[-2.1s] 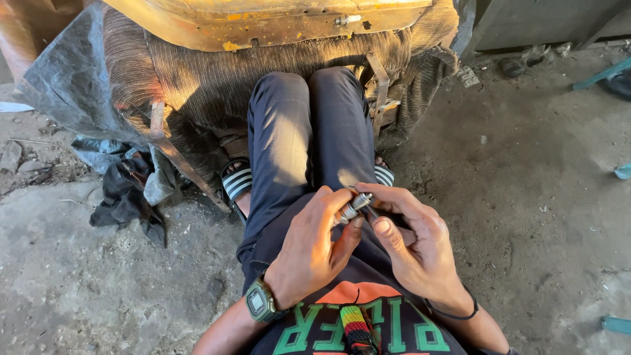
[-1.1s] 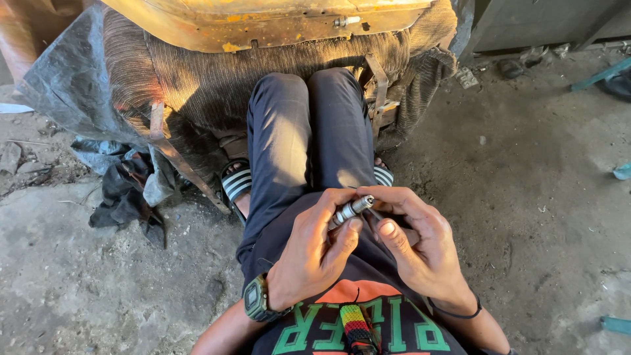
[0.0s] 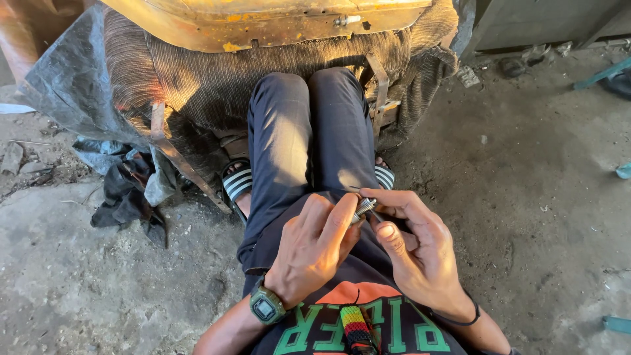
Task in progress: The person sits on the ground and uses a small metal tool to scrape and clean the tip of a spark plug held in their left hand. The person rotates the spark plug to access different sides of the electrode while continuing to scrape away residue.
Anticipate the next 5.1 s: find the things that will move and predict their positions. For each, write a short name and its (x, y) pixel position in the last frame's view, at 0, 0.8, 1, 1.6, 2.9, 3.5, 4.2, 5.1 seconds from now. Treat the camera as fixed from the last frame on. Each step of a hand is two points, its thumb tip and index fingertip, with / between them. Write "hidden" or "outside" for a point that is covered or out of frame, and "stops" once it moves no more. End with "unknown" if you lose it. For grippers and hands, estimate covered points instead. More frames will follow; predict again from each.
left hand: (353, 222)/(353, 198) (353, 219)/(354, 195) (350, 218)/(356, 196) (357, 219)/(359, 199) (360, 226)/(356, 197) (353, 220)/(358, 198) (359, 222)/(350, 211) (359, 227)/(353, 207)

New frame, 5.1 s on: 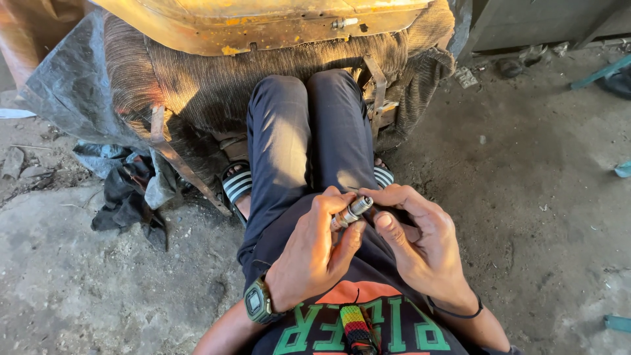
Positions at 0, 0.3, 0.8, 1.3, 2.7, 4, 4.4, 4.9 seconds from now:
small dark metal scraping tool: (377, 214) (375, 214) (374, 212) (374, 212) (374, 214) (386, 217) stops
left hand: (357, 227)/(351, 207) (351, 220)/(350, 199) (352, 217)/(356, 200) (354, 219)/(358, 197) (362, 223)/(354, 196) (356, 222)/(366, 199) (360, 227)/(363, 206) (360, 225)/(348, 225)
right hand: (380, 217)/(367, 200) (378, 223)/(365, 197) (378, 220)/(367, 197) (378, 218)/(367, 198) (374, 220)/(367, 194) (381, 227)/(373, 197) (380, 231)/(374, 199) (376, 233)/(374, 203)

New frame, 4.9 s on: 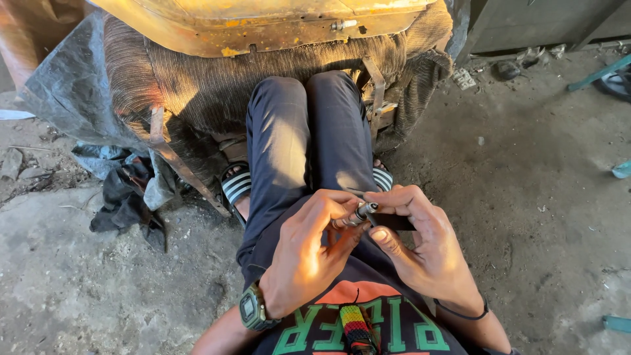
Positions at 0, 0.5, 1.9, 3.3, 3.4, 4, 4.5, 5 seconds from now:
left hand: (359, 224)/(347, 225) (357, 221)/(371, 204) (355, 218)/(344, 220) (362, 221)/(353, 204) (364, 221)/(357, 207) (363, 222)/(357, 208) (361, 220)/(356, 204) (358, 220)/(357, 197)
right hand: (375, 233)/(373, 202) (375, 230)/(372, 199) (373, 228)/(361, 197) (391, 221)/(374, 177) (389, 220)/(369, 179) (385, 217)/(365, 188) (380, 220)/(364, 189) (383, 222)/(366, 191)

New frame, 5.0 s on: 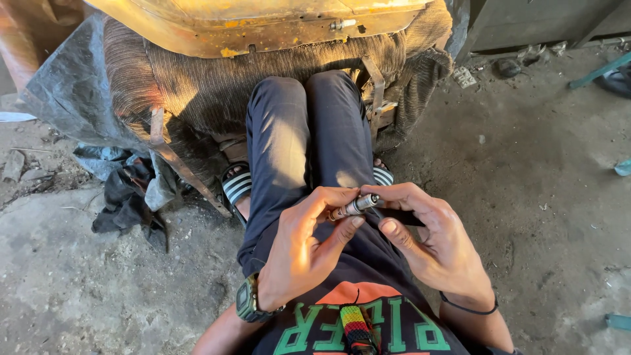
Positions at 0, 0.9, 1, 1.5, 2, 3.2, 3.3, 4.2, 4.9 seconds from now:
left hand: (358, 220)/(357, 198) (362, 222)/(357, 208) (361, 221)/(355, 209) (359, 218)/(349, 216) (363, 224)/(351, 213) (345, 209)/(341, 205) (345, 210)/(342, 206) (349, 211)/(338, 211) (348, 212)/(337, 211)
right hand: (383, 223)/(366, 191) (385, 226)/(368, 198) (385, 229)/(369, 199) (378, 227)/(363, 193) (381, 225)/(362, 192) (379, 215)/(383, 212) (379, 214)/(382, 211) (372, 219)/(377, 218) (370, 219)/(376, 216)

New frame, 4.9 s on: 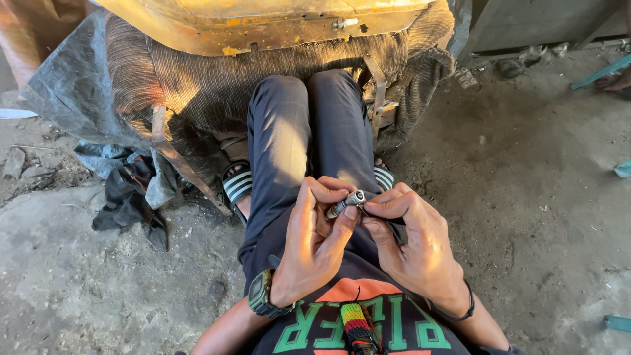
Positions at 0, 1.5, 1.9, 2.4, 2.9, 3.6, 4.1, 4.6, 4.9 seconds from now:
silver spark plug: (347, 204) (348, 203) (348, 201) (345, 200) (348, 197) (347, 208) (344, 216) stops
small dark metal scraping tool: (387, 221) (390, 223) (388, 221) (397, 211) (391, 200) (399, 207) (385, 225) (372, 235) (370, 234)
left hand: (350, 209)/(338, 208) (347, 207)/(336, 209) (345, 205)/(337, 208) (337, 197)/(339, 200) (341, 200)/(337, 206) (349, 212)/(349, 202) (347, 223)/(349, 208) (341, 223)/(356, 214) (339, 221)/(356, 212)
right hand: (372, 217)/(378, 214) (372, 220)/(378, 216) (371, 218)/(376, 216) (383, 210)/(385, 204) (370, 197)/(378, 193) (387, 205)/(385, 203) (376, 232)/(377, 221) (371, 235)/(381, 232) (368, 235)/(379, 234)

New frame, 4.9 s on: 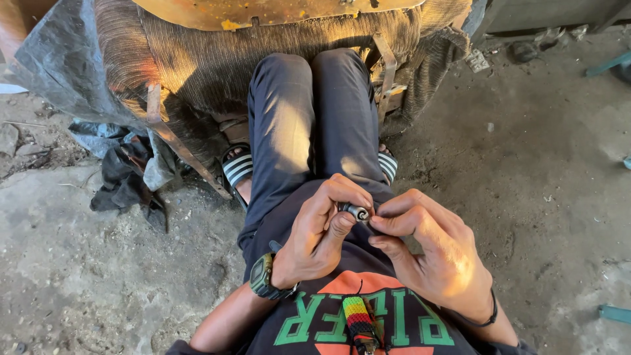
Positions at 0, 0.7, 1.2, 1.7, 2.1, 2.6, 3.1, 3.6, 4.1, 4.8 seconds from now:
small dark metal scraping tool: (378, 231) (377, 230) (376, 232) (375, 232) (374, 230) (383, 222) (393, 222) (396, 220) stops
left hand: (346, 218)/(363, 207) (345, 216)/(358, 207) (344, 219)/(359, 209) (346, 220)/(362, 209) (347, 219)/(360, 208) (348, 218)/(358, 206) (347, 217)/(359, 207) (351, 218)/(356, 208) (355, 223)/(351, 207) (355, 216)/(347, 205)
right hand: (376, 232)/(387, 231) (377, 233)/(388, 232) (378, 232)/(389, 234) (376, 236)/(387, 235) (377, 232)/(388, 233) (381, 219)/(387, 219) (384, 219)/(389, 217) (383, 216)/(388, 210) stops

